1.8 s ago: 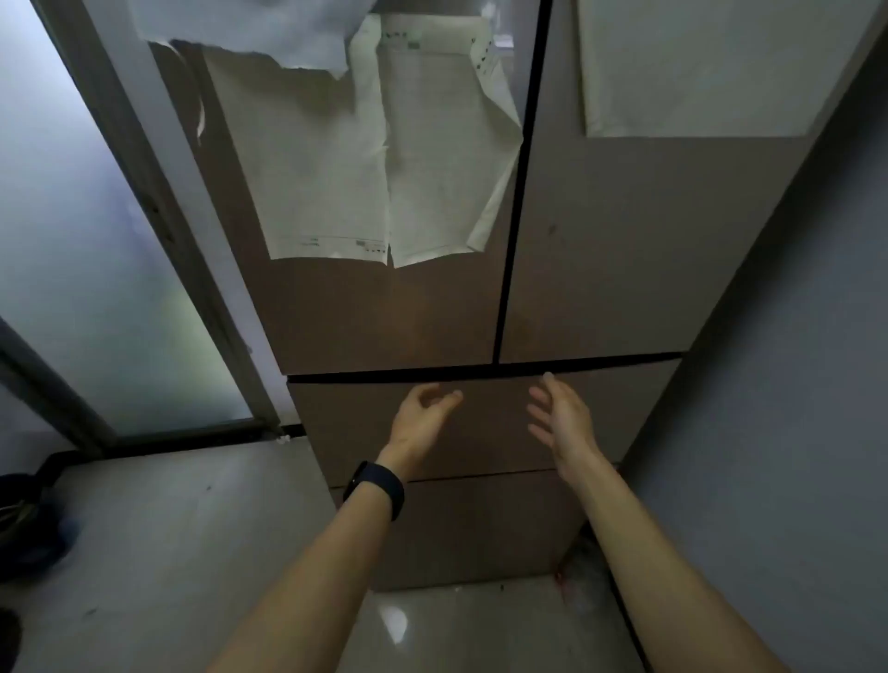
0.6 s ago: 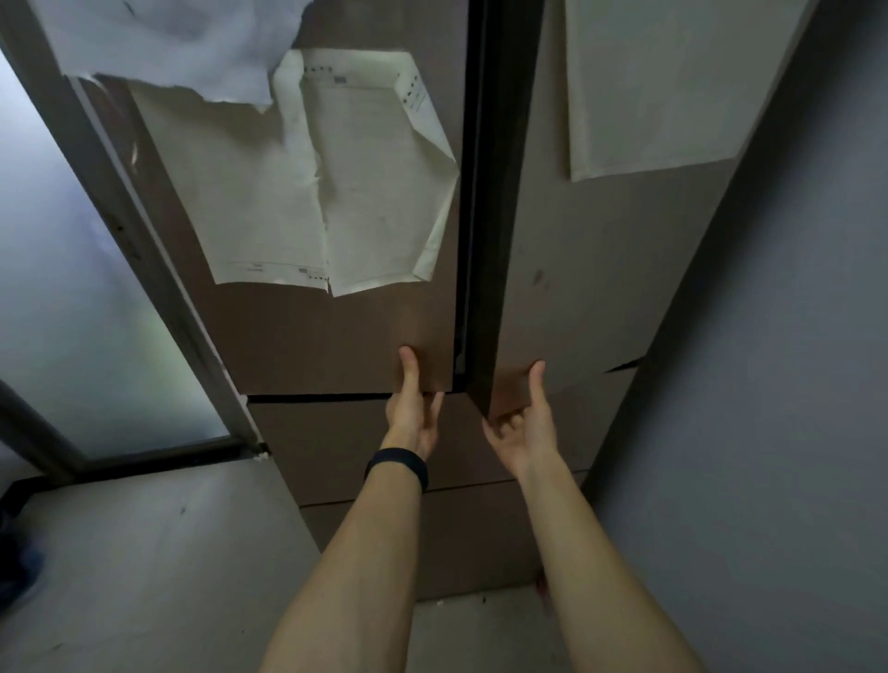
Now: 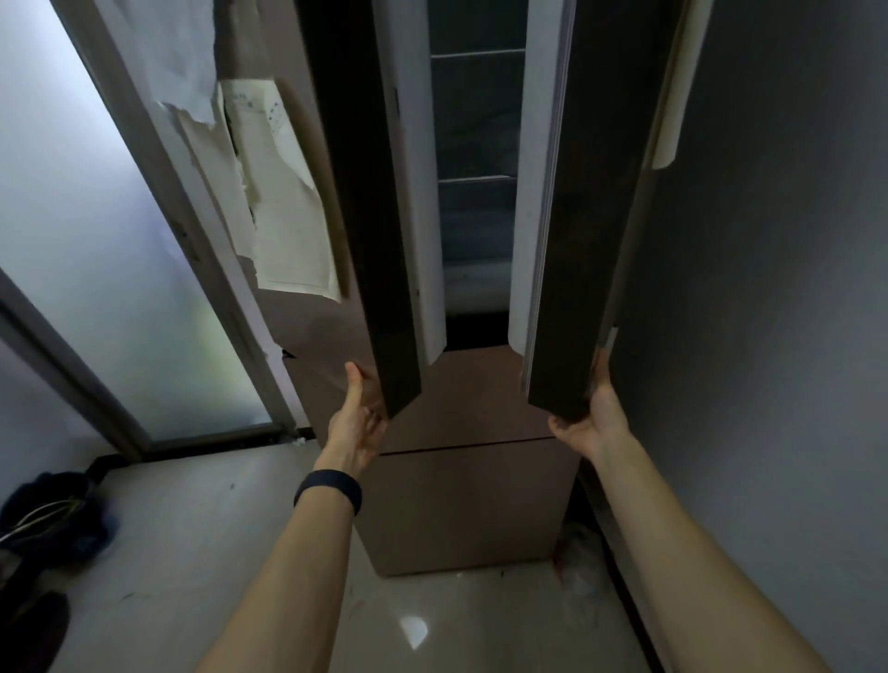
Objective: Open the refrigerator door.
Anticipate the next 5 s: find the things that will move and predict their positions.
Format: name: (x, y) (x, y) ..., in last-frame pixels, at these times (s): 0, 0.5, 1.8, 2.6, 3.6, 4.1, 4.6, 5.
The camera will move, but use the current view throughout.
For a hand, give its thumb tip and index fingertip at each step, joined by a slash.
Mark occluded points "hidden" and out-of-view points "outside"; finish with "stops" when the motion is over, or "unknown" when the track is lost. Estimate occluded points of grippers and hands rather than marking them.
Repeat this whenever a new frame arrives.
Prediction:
left refrigerator door: (298, 208) (677, 140) (677, 140) (677, 140) (356, 57) (263, 117) (63, 134) (64, 165)
right refrigerator door: (597, 201) (655, 192) (818, 18) (834, 49) (834, 49) (834, 49) hidden hidden
left hand: (360, 360)/(377, 385) (531, 401)/(521, 376) (837, 260)/(824, 204) (768, 289)/(776, 240) (385, 296)/(314, 241) (281, 342)/(190, 292) (204, 365)/(77, 322) (97, 378)/(7, 341)
right hand: (591, 348)/(563, 369) (604, 430)/(661, 402) (832, 305)/outside (835, 339)/(843, 306) (422, 288)/(441, 248) (382, 351)/(384, 309) (275, 400)/(261, 356) (207, 412)/(177, 375)

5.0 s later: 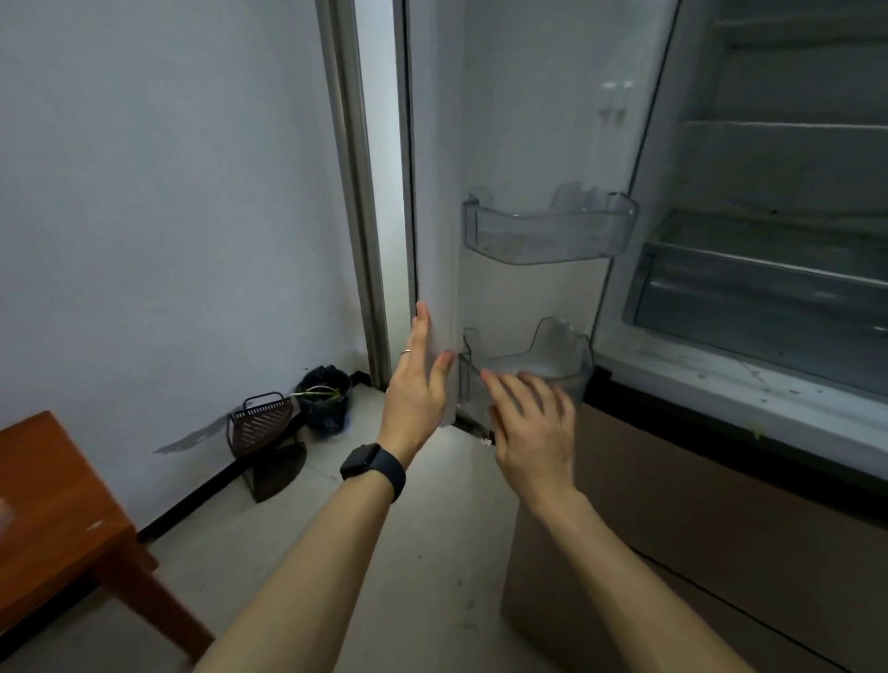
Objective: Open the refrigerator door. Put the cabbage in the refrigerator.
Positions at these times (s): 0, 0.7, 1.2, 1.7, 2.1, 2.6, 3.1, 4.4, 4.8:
left refrigerator door: (527, 194) (527, 161) (527, 161) hidden hidden hidden hidden hidden hidden
left hand: (449, 350)/(419, 302) (404, 372)/(395, 330) outside/(91, 666) unknown
right hand: (496, 411)/(493, 371) (468, 404)/(457, 344) outside/(215, 611) unknown

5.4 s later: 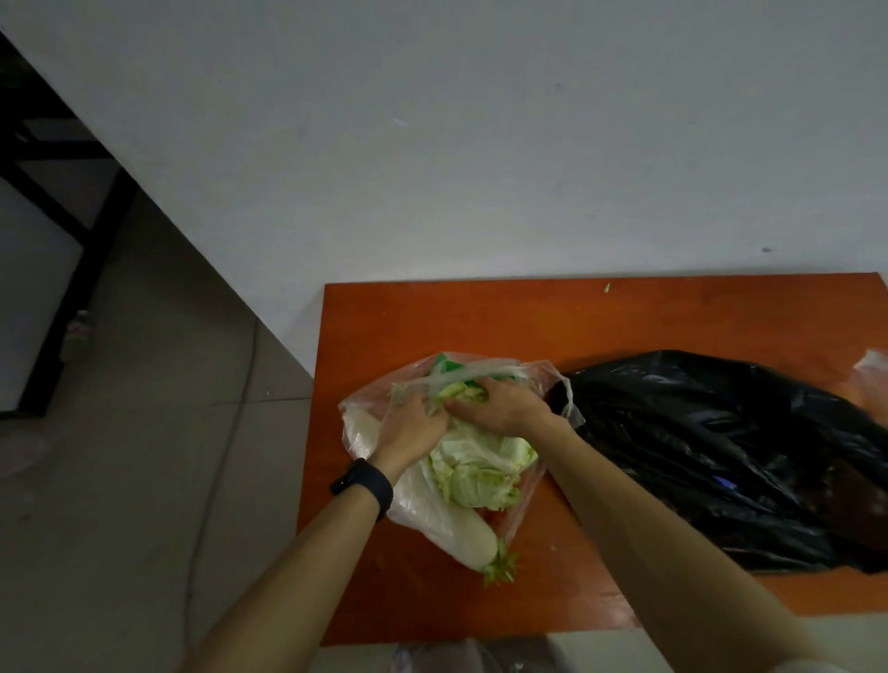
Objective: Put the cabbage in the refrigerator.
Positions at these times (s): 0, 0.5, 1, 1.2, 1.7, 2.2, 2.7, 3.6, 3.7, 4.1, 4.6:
green cabbage: (480, 451) (516, 500) (544, 566) (545, 570) (543, 564) (539, 568) (628, 590) outside hidden hidden hidden
left hand: (447, 408)/(446, 406) (484, 425)/(480, 421) (516, 462)/(503, 455) (558, 514)/(524, 488) (589, 541)/(550, 490) (570, 520)/(553, 494) (602, 511)/(632, 510) unknown
right hand: (445, 399)/(472, 389) (531, 512)/(555, 463) (563, 638)/(605, 577) (598, 624)/(614, 578) (614, 542)/(597, 536) (597, 546)/(594, 533) (764, 606)/(673, 589) unknown

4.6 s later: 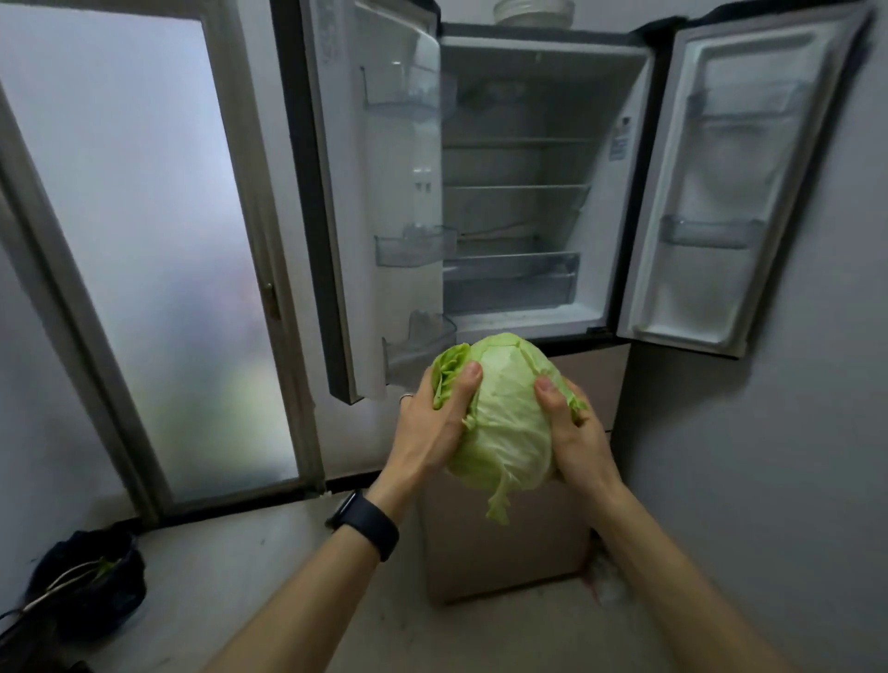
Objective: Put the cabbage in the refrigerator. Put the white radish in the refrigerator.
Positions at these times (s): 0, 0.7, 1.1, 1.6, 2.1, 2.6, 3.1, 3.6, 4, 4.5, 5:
green cabbage: (504, 412) (573, 270) (538, 241) (481, 226) (462, 228) stops
left hand: (476, 361)/(465, 353) (568, 233)/(551, 239) (533, 211)/(515, 217) (474, 201)/(464, 211) (455, 206)/(454, 211) (457, 205)/(442, 209) (504, 252)/(496, 243) (464, 411)/(447, 398) outside unknown
right hand: (537, 375)/(538, 370) (602, 242)/(589, 248) (553, 219)/(543, 227) (495, 203)/(488, 217) (476, 207)/(472, 218) (474, 208)/(478, 210) (520, 245)/(511, 239) (501, 365)/(482, 359) outside unknown

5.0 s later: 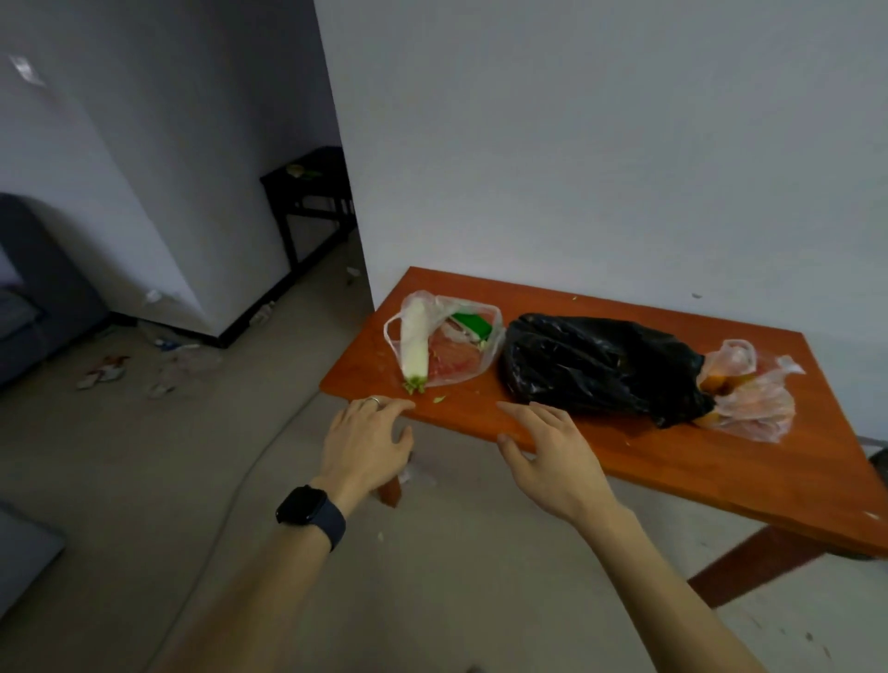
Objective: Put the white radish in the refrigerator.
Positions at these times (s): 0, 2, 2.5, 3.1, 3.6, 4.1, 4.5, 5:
white radish: (413, 340) (414, 312) (446, 297) (610, 363) outside hidden hidden hidden
left hand: (408, 424)/(412, 398) (388, 316)/(414, 303) (424, 305)/(439, 287) (651, 361)/(629, 317) outside unknown
right hand: (500, 431)/(501, 396) (406, 334)/(427, 334) (448, 331)/(475, 316) (569, 422)/(642, 412) outside unknown

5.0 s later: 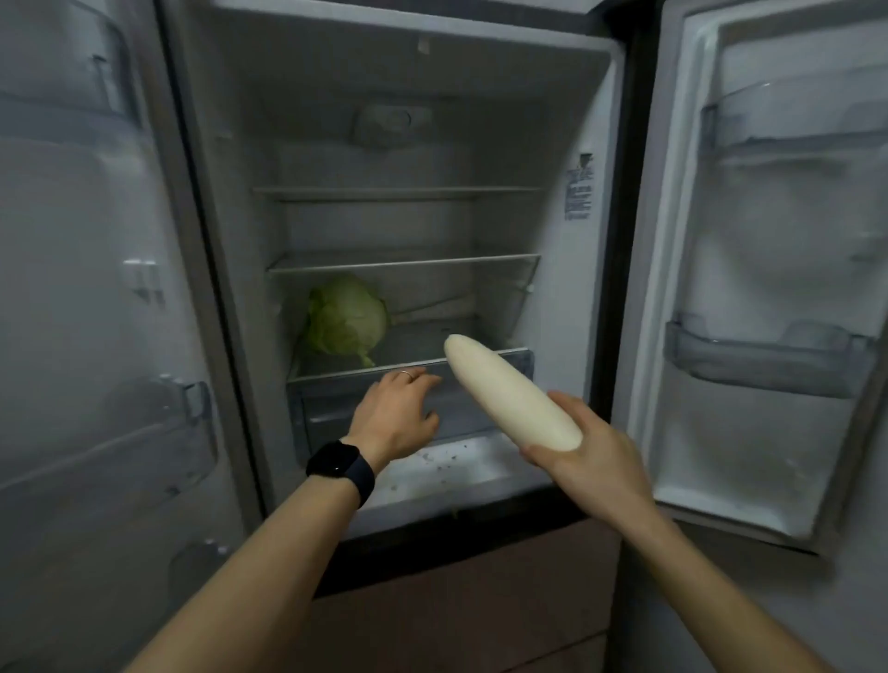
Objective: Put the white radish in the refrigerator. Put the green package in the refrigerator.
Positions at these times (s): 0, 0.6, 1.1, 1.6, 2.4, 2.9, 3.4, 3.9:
white radish: (513, 395) (489, 309) (477, 309) (479, 308) (523, 332) hidden hidden hidden
left hand: (435, 411)/(437, 371) (446, 354)/(433, 347) (445, 356)/(429, 352) (445, 357)/(431, 352) (434, 511)/(416, 481) outside unknown
right hand: (524, 443)/(545, 388) (493, 335)/(507, 312) (487, 327)/(494, 315) (492, 333)/(500, 310) (497, 484)/(479, 462) outside unknown

